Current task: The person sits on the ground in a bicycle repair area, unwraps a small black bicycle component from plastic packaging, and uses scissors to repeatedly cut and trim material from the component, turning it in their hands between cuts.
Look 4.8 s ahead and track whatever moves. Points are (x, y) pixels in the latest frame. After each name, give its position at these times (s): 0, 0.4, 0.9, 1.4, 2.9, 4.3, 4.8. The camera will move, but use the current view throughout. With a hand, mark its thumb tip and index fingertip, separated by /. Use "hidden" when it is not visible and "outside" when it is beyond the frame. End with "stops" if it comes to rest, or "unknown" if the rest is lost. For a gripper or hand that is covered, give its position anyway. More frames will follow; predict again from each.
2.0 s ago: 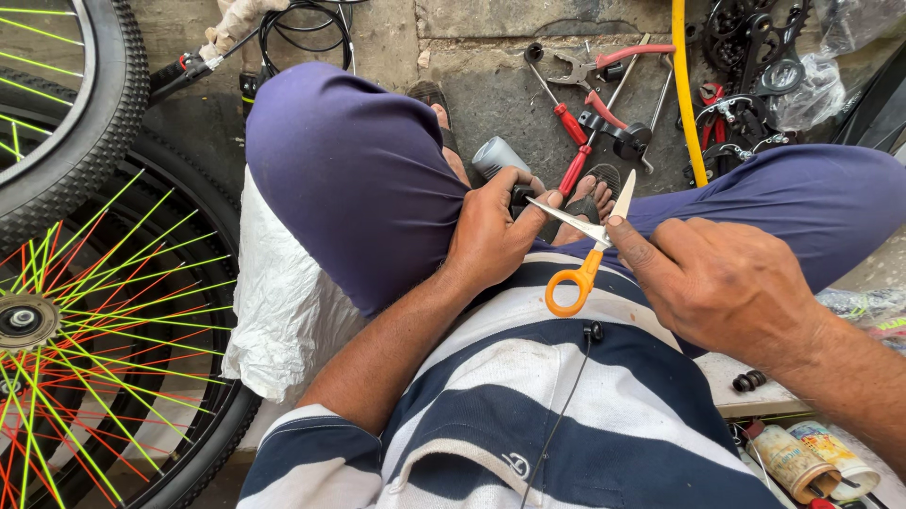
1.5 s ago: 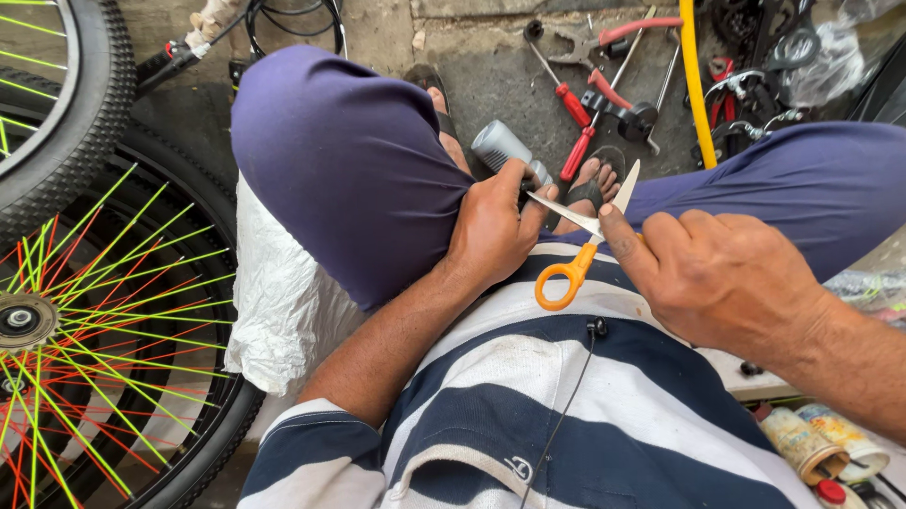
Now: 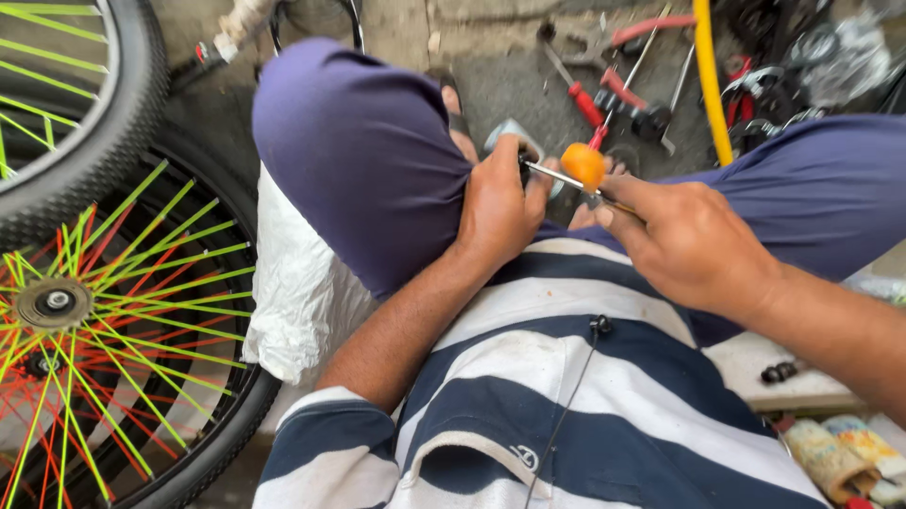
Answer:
orange-handled scissors: (589, 191) (637, 143) (635, 139) (629, 142) (631, 166) (683, 196) (675, 190)
small black bicycle component: (524, 164) (557, 83) (552, 79) (549, 85) (554, 74) (589, 70) (584, 78)
left hand: (552, 168)/(529, 157) (571, 105)/(561, 72) (577, 88)/(557, 65) (574, 89)/(552, 68) (600, 87)/(576, 58) (602, 91)/(608, 8) (618, 109)/(611, 36)
right hand: (606, 220)/(602, 187) (635, 179)/(633, 155) (622, 192)/(651, 139) (639, 161)/(641, 146) (693, 172)/(659, 174) (721, 235)/(711, 212) (714, 225)/(702, 205)

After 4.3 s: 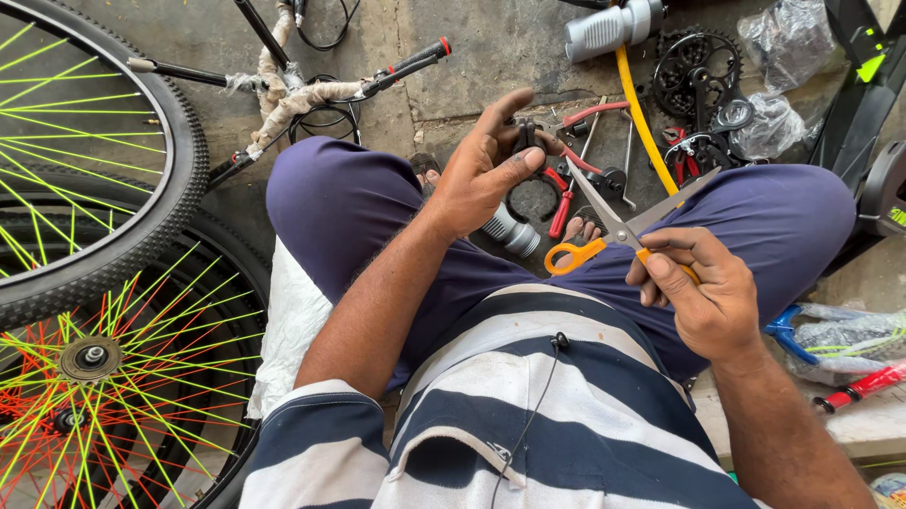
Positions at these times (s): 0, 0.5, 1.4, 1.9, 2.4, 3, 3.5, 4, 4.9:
orange-handled scissors: (621, 233) (612, 228) (596, 215) (593, 182) (579, 187) (587, 194) (624, 199) (628, 223) (601, 211)
small black bicycle component: (525, 141) (524, 147) (535, 168) (530, 154) (522, 148) (529, 155) (521, 140) (503, 136) (534, 161)
left hand: (535, 155)/(533, 98) (554, 168)/(540, 117) (551, 189)/(550, 141) (546, 174)/(541, 127) (535, 165)/(532, 120) (540, 176)/(540, 124) (554, 166)/(549, 108) (543, 153)/(538, 103) (560, 182)/(558, 125)
right hand: (659, 263)/(648, 245) (649, 254)/(637, 239) (628, 223)/(617, 220) (602, 207)/(597, 198) (591, 218)/(602, 198) (629, 208)/(615, 220) (651, 228)/(630, 218) (655, 255)/(638, 241) (628, 236)/(617, 226)

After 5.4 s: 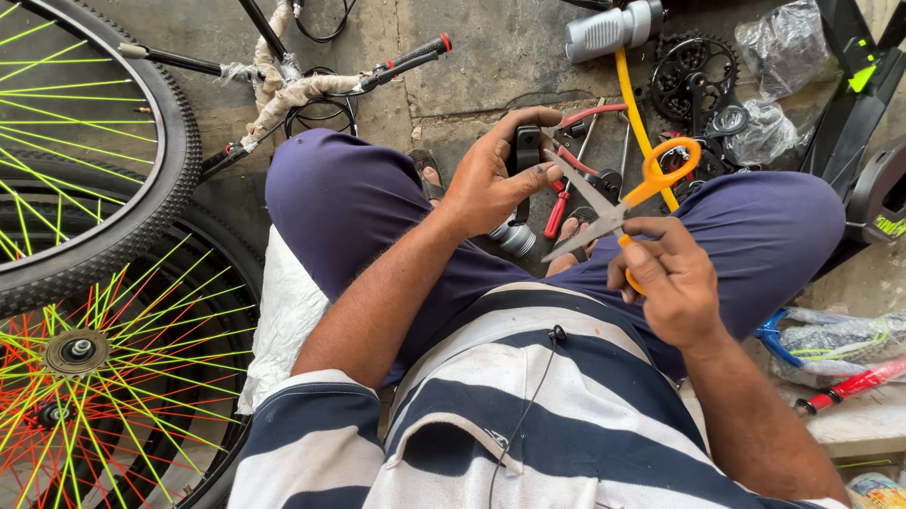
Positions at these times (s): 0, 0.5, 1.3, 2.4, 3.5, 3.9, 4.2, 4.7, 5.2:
orange-handled scissors: (616, 216) (603, 214) (624, 216) (610, 207) (595, 201) stops
small black bicycle component: (525, 148) (534, 160) (525, 148) (532, 148) (537, 159) (535, 164) (533, 162) (531, 162) (529, 155)
left hand: (558, 174)/(557, 120) (563, 186)/(565, 129) (546, 162)/(541, 129) (563, 171)/(553, 123) (547, 179)/(547, 127) (554, 183)/(551, 132) (552, 184)/(549, 131) (550, 182)/(548, 131) (548, 170)/(539, 122)
right hand: (631, 248)/(624, 231) (644, 236)/(617, 230) (640, 254)/(636, 232) (625, 241)/(629, 216) (616, 213)/(609, 206) (633, 212)/(621, 212) (602, 232)/(603, 229) (635, 221)/(614, 220) (636, 230)/(600, 238)

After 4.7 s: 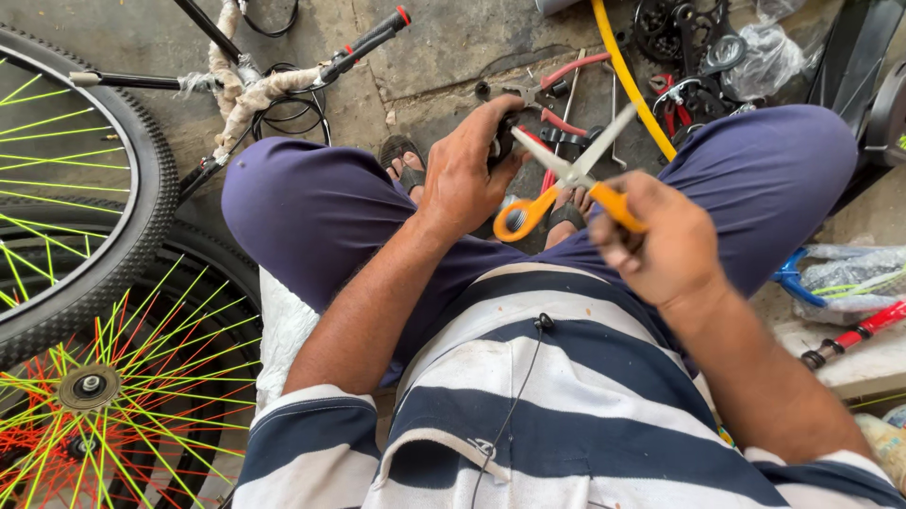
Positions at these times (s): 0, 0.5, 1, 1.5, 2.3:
orange-handled scissors: (572, 175) (577, 172) (576, 186) (599, 193) (567, 188)
small black bicycle component: (504, 137) (501, 130) (484, 123) (491, 131) (499, 148)
left hand: (527, 156)/(516, 101) (524, 143)/(507, 92) (526, 150)/(509, 73) (528, 152)/(517, 88) (518, 162)/(526, 104)
right hand: (619, 187)/(599, 188) (626, 194)/(589, 207) (608, 226)/(588, 214) (622, 234)/(619, 212) (576, 246)/(600, 203)

